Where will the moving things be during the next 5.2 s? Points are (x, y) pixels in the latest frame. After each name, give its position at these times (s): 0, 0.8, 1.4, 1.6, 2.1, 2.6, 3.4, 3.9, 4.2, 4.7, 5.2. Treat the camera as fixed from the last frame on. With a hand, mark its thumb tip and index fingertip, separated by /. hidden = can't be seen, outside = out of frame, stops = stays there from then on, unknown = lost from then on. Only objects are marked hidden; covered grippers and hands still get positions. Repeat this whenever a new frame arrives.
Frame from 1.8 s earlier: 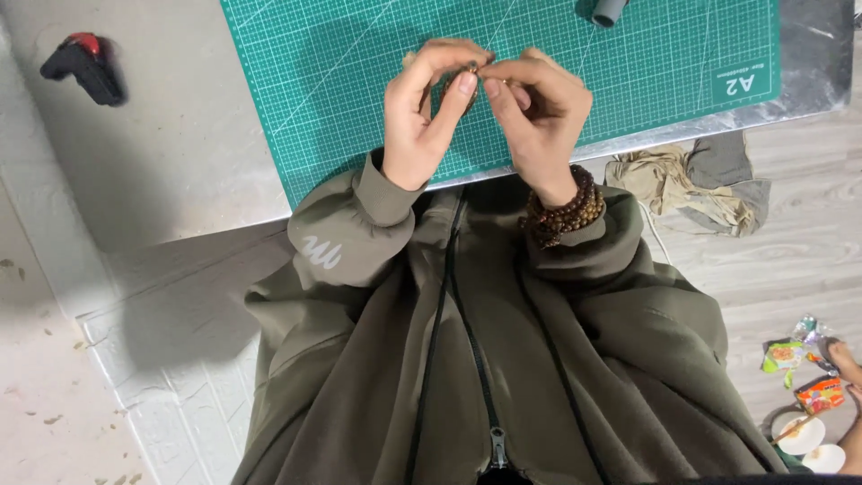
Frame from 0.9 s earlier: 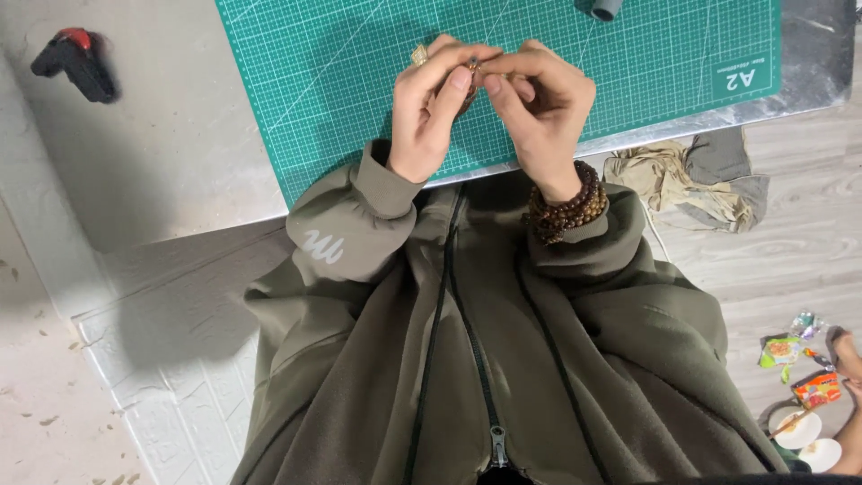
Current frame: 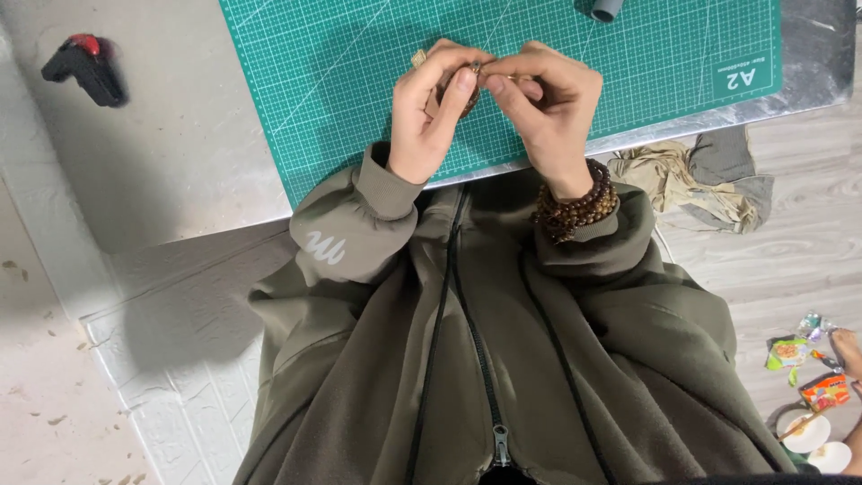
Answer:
copper-wound tapered craft piece: (466, 84) (418, 82) (418, 111) (418, 118) (443, 129) (457, 118) outside outside outside outside outside
thin copper wire strand: (501, 77) (500, 85) (513, 81) (528, 88) (530, 112) (516, 87) outside outside outside outside outside
left hand: (469, 76)/(489, 60) (481, 74)/(479, 44) (518, 110)/(497, 86) (482, 102)/(517, 106) (522, 130)/(509, 117) (498, 111)/(492, 103) outside outside outside outside outside
right hand: (486, 75)/(482, 73) (507, 79)/(509, 83) (515, 70)/(522, 79) (515, 88)/(515, 95) (524, 109)/(524, 111) (516, 86)/(512, 87) (531, 32)/outside outside outside outside outside

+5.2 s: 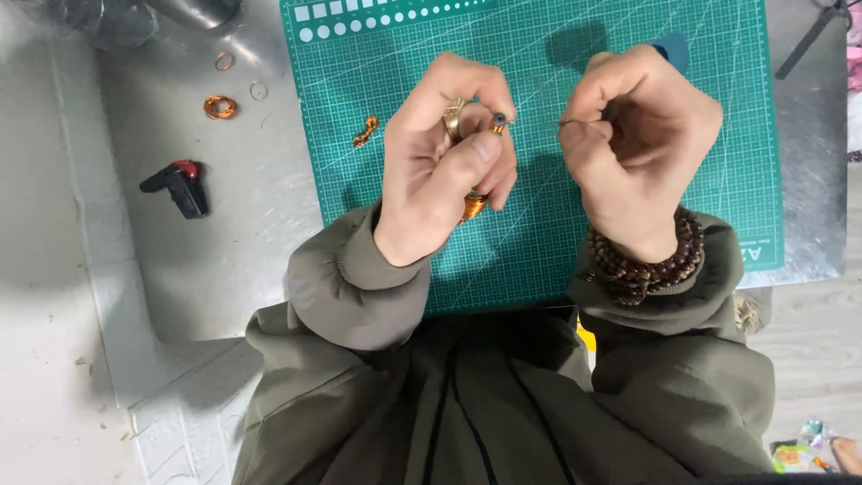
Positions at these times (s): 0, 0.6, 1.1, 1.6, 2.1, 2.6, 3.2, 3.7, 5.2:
copper-wound tapered craft piece: (480, 175) (492, 204) (473, 186) (480, 191) (480, 185) (509, 138) (544, 178) (560, 170) (545, 204)
thin copper wire strand: (552, 123) (593, 154) (562, 89) (552, 146) (577, 144) (564, 143) (574, 171) (575, 191) (584, 160)
left hand: (496, 134)/(506, 117) (520, 152)/(522, 146) (485, 137)/(490, 126) (537, 166)/(530, 158) (530, 173)/(538, 169) (526, 138)/(539, 108) (546, 177)/(535, 153) (543, 176)/(544, 158) (550, 202)/(547, 193)
right hand: (573, 109)/(578, 125) (606, 135)/(614, 151) (610, 84)/(623, 95) (555, 151)/(551, 122) (563, 143)/(565, 140) (549, 141)/(563, 137) (568, 166)/(568, 166) (579, 183)/(577, 188) (573, 155)/(581, 148)

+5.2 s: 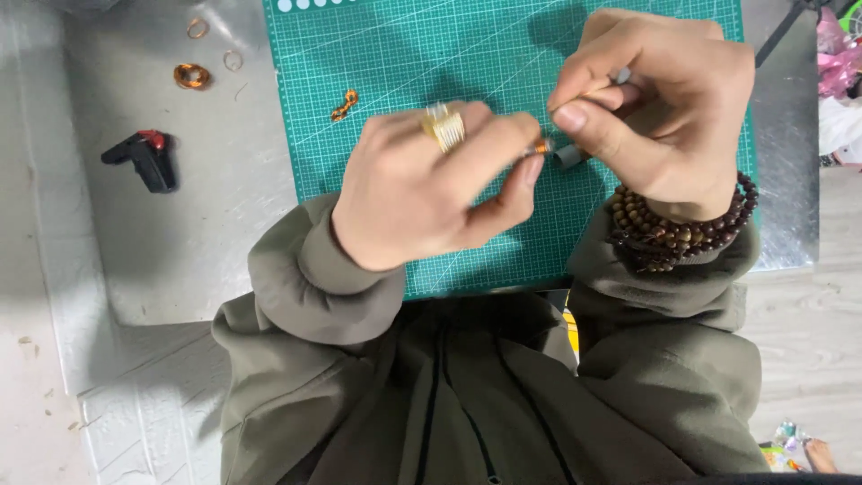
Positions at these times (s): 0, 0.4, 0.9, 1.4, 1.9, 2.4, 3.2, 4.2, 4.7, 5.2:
copper-wound tapered craft piece: (523, 151) (457, 123) (458, 129) (469, 148) (466, 136) (467, 142) (465, 150) (448, 145) (421, 127) (420, 124)
thin copper wire strand: (563, 108) (550, 91) (562, 90) (557, 97) (555, 98) (516, 107) (517, 103) (517, 121) (501, 95) (495, 89)
left hand: (527, 148)/(525, 139) (510, 116)/(506, 125) (509, 120)/(508, 141) (493, 99)/(512, 142) (493, 108)/(505, 149) (487, 104)/(499, 153) (492, 101)/(503, 149) (489, 135)/(501, 157) (476, 89)/(480, 82) (478, 93)/(497, 91)
right hand: (551, 100)/(560, 96) (538, 89)/(543, 92) (548, 87)/(552, 91) (544, 94)/(549, 94) (521, 107)/(522, 85) (502, 112)/(510, 97) (527, 104)/(530, 105) (529, 119)/(535, 113) (512, 105)/(528, 104) outside/(742, 483)

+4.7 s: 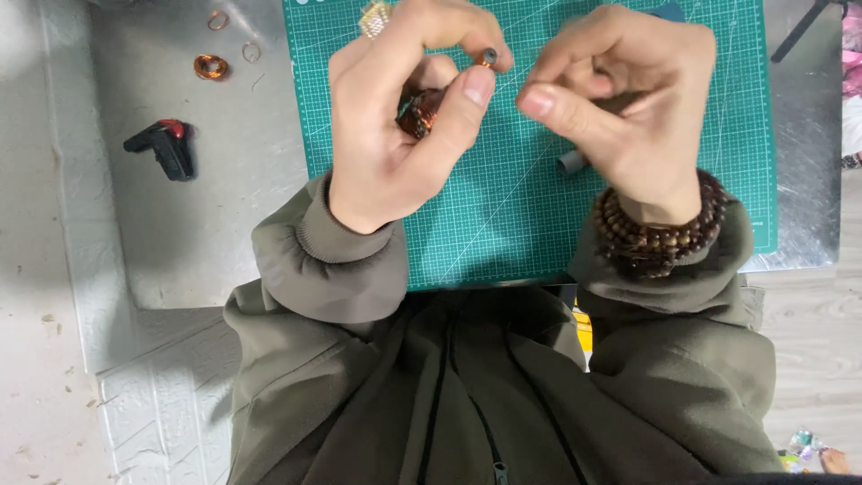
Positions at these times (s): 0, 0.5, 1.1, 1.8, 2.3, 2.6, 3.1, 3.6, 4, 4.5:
copper-wound tapered craft piece: (431, 108) (430, 105) (426, 110) (448, 112) (444, 114) (447, 98) (426, 92) (423, 93) (452, 82) (528, 117)
thin copper wire strand: (512, 81) (505, 70) (493, 84) (511, 102) (509, 95) (513, 72) (508, 57) (513, 64) (510, 73) (535, 95)
left hand: (486, 69)/(491, 64) (488, 74)/(508, 72) (479, 75)/(496, 80) (505, 87)/(511, 90) (498, 88)/(505, 89) (493, 81)/(499, 70) (480, 80)/(478, 41) (481, 87)/(470, 44) (491, 83)/(482, 45) (506, 119)/(513, 120)
right hand: (523, 90)/(539, 90) (683, 474)/(748, 470) outside/(710, 457) outside (621, 157)/(669, 57) (511, 84)/(515, 64) (522, 67)/(528, 66) (525, 77)/(527, 73) (525, 86)/(520, 81) (544, 79)/(541, 80)

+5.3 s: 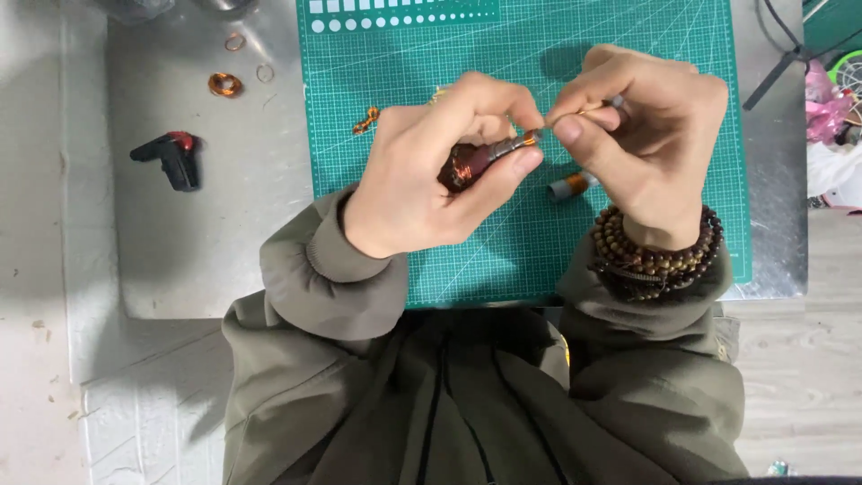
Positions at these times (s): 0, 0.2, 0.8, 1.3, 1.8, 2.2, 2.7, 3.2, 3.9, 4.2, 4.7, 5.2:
copper-wound tapered craft piece: (477, 160) (470, 153) (456, 143) (457, 130) (512, 158) (552, 177) (548, 181) (551, 175) (530, 149) (479, 166) (468, 152) (474, 161)
thin copper wire strand: (571, 115) (573, 111) (545, 138) (542, 131) (546, 154) (552, 156) (549, 149) (551, 145) (546, 134) (559, 143) (547, 140) (548, 140)
left hand: (533, 154)/(533, 129) (519, 142)/(546, 130) (507, 131)/(528, 128) (511, 128)/(520, 101) (536, 164)/(539, 141) (549, 188)/(540, 157) (552, 189)/(535, 181) (544, 192)/(546, 168) (532, 171)/(532, 144) (530, 169)/(520, 138) (520, 150)/(509, 113) (526, 164)/(519, 127)
right hand: (555, 112)/(555, 120) (554, 111)/(558, 122) (539, 131)/(539, 133) (550, 131)/(547, 129) (565, 139)/(556, 145) (562, 139)/(558, 133) (555, 131)/(556, 135) (552, 129)/(552, 130) (541, 129)/(532, 126) (539, 140)/(538, 141) (552, 149)/(543, 131) (546, 140)/(542, 134)

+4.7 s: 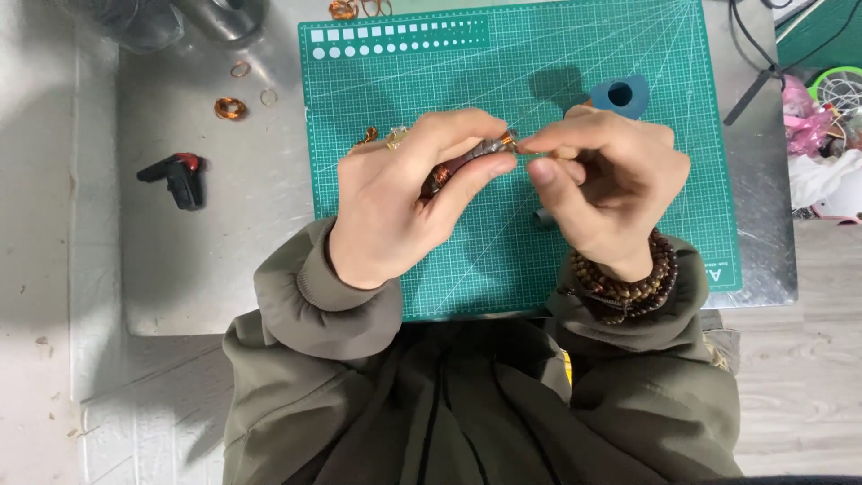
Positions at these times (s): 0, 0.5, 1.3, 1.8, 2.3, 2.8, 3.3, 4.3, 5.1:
copper-wound tapered craft piece: (458, 164) (463, 173) (469, 194) (516, 168) (520, 173) (528, 175) (456, 171) (456, 149) (453, 154)
thin copper wire strand: (531, 152) (531, 152) (539, 164) (535, 167) (534, 171) (540, 174) (531, 150) (527, 138) (518, 146)
left hand: (505, 162)/(495, 129) (512, 175)/(504, 141) (520, 195)/(515, 170) (518, 195)/(509, 168) (520, 195)/(512, 167) (524, 203)/(517, 180) (508, 169)/(492, 140) (499, 140)/(507, 124) (487, 150)/(526, 109)
right hand: (535, 161)/(527, 145) (530, 153)/(525, 147) (539, 160)/(543, 168) (539, 169)/(537, 152) (536, 167)/(541, 168) (540, 167)/(539, 171) (524, 148)/(520, 150) (518, 140)/(514, 137) (521, 149)/(513, 143)

